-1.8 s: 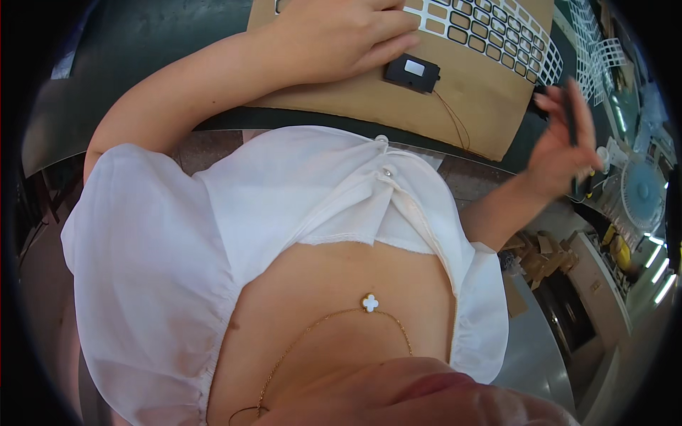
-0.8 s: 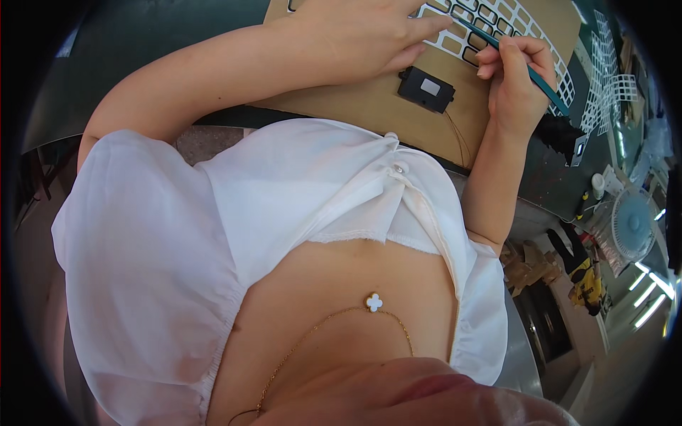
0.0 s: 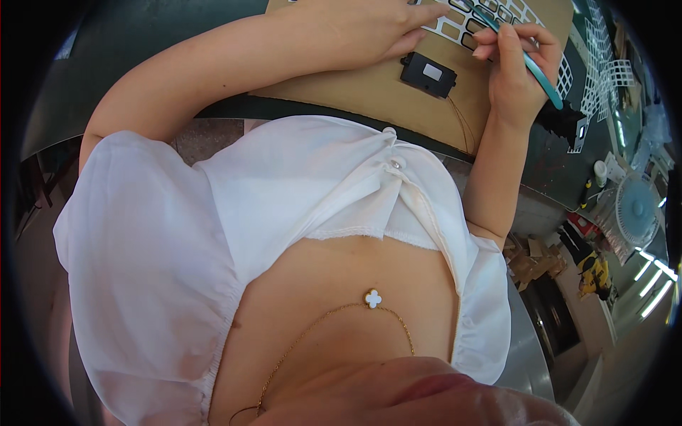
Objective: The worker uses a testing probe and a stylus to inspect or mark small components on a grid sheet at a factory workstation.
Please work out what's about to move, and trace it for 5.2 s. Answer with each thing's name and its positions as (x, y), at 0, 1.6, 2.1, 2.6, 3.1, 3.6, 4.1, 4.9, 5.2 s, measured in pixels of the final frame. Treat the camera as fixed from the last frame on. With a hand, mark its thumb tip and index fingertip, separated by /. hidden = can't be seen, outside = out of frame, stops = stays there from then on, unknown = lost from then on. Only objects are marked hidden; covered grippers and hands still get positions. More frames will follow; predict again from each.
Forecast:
teal tweezers: (520, 54) (482, 123) (480, 124) (476, 121) (470, 116) (475, 115) (484, 129) (518, 133) (576, 157)
black speaker module: (429, 73) (426, 66) (422, 65) (417, 63) (408, 58) (411, 54) (418, 70) (508, 85) (579, 121)
black rectangular gasket: hidden (429, 62) (426, 62) (420, 59) (411, 55) (414, 51) hidden hidden hidden
left hand: (429, 46)/(444, 26) (413, 92)/(400, 65) unknown
right hand: (508, 29)/(515, 24) (479, 119)/(490, 117) (475, 120)/(489, 118) (468, 116)/(482, 114) (461, 108)/(474, 108) (462, 108)/(475, 105) (488, 120)/(487, 118) (510, 108)/(538, 103) (573, 135)/(588, 135)

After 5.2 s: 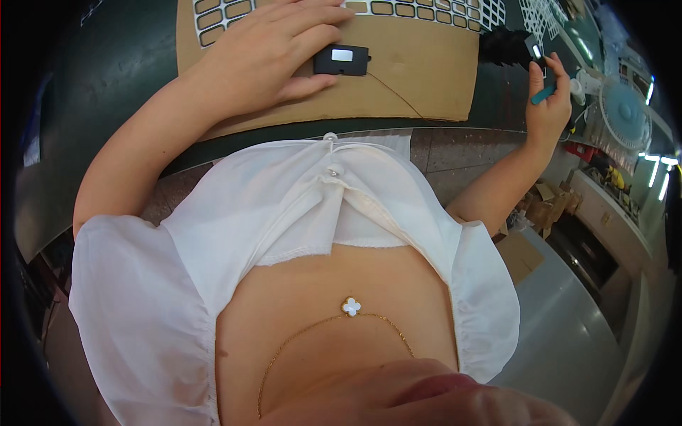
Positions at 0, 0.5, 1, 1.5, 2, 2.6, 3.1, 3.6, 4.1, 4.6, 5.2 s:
teal tweezers: (547, 89) outside outside outside (432, 13) (432, 84) (431, 80) (430, 79) stops
left hand: (345, 70)/(351, 28) (349, 71)/(357, 26) (349, 66)/(359, 19) (343, 65)/(350, 19) (343, 76)/(345, 40) (341, 90)/(333, 64) (347, 93)/(339, 66) unknown
right hand: (535, 68)/(550, 63) outside outside outside (481, 28)/(472, 17) (437, 86)/(450, 81) (436, 78)/(445, 72) unknown

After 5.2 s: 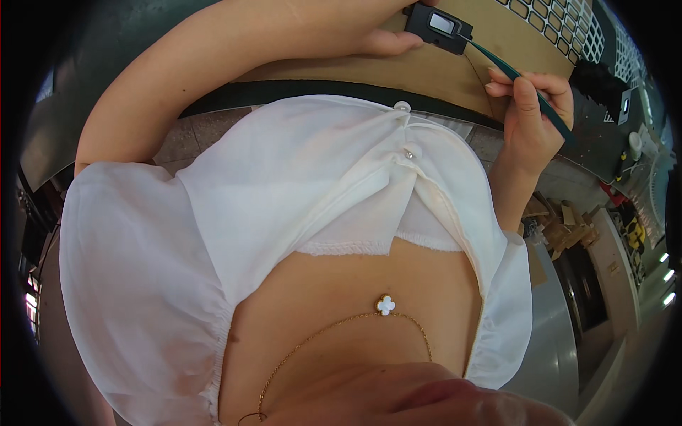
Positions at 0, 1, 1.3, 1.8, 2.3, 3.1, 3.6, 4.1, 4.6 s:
teal tweezers: (522, 84) (526, 86) (533, 102) (572, 120) (548, 48) (581, 57) stops
black speaker module: (624, 106) (624, 106) (624, 106) (624, 106) (624, 106) (594, 83) (599, 83) hidden hidden
black speaker module: (439, 28) (431, 27) (437, 38) (443, 33) (419, 20) (492, 85) (539, 89) hidden hidden
stack of black speaker modules: (598, 85) (598, 85) (598, 85) (598, 85) (598, 85) (572, 82) (575, 88) (588, 100) (589, 95)
left hand: (415, 64)/(411, 32) (402, 52)/(404, 14) (410, 62)/(449, 13) (407, 64)/(460, 20) (403, 30)/outside (484, 79)/(502, 71) (523, 92)/(537, 88) (556, 106)/(576, 85) (566, 94)/(578, 67)
right hand: (519, 81)/(528, 77) (509, 77)/(515, 71) (510, 77)/(516, 74) (553, 95)/(559, 92) (540, 35)/(541, 11) (559, 89)/(589, 60) (561, 106)/(587, 85) (593, 135)/(601, 118) (551, 110)/(564, 106)

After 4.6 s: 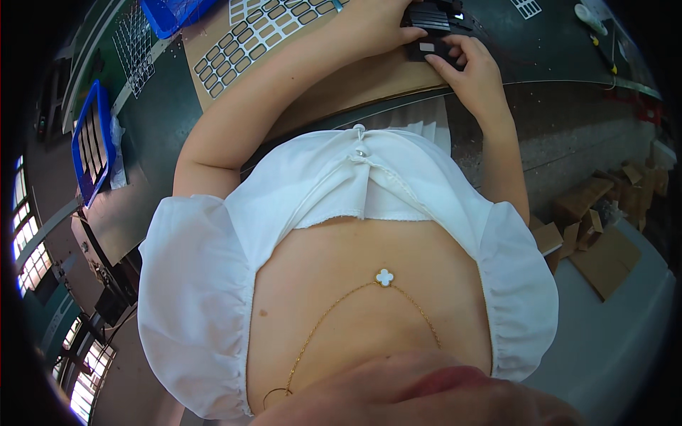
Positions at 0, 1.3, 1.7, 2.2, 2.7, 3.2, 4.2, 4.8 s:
stack of black speaker modules: (436, 18) (133, 2) (114, 25) outside outside outside outside hidden
stack of black speaker modules: (432, 49) (367, 9) stops
right hand: (438, 59)/(448, 47) outside (151, 20)/outside outside outside outside outside unknown

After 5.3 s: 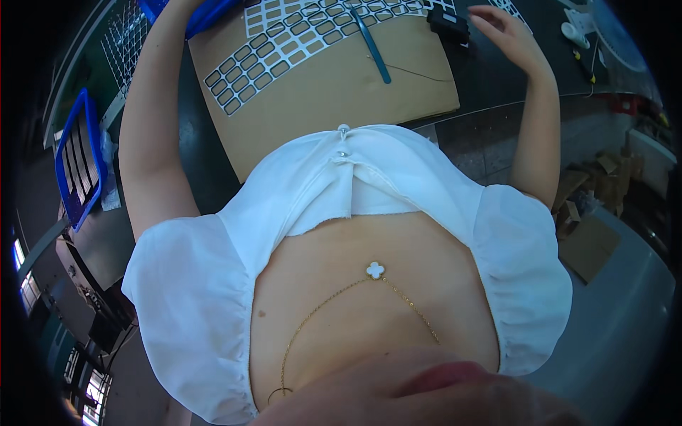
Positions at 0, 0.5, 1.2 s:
stack of black speaker modules: (448, 27) (430, 26) (400, 59)
left hand: outside outside (397, 69)/(409, 45)
right hand: (468, 31)/(466, 16) (431, 43)/(440, 30) (449, 47)/(450, 28)

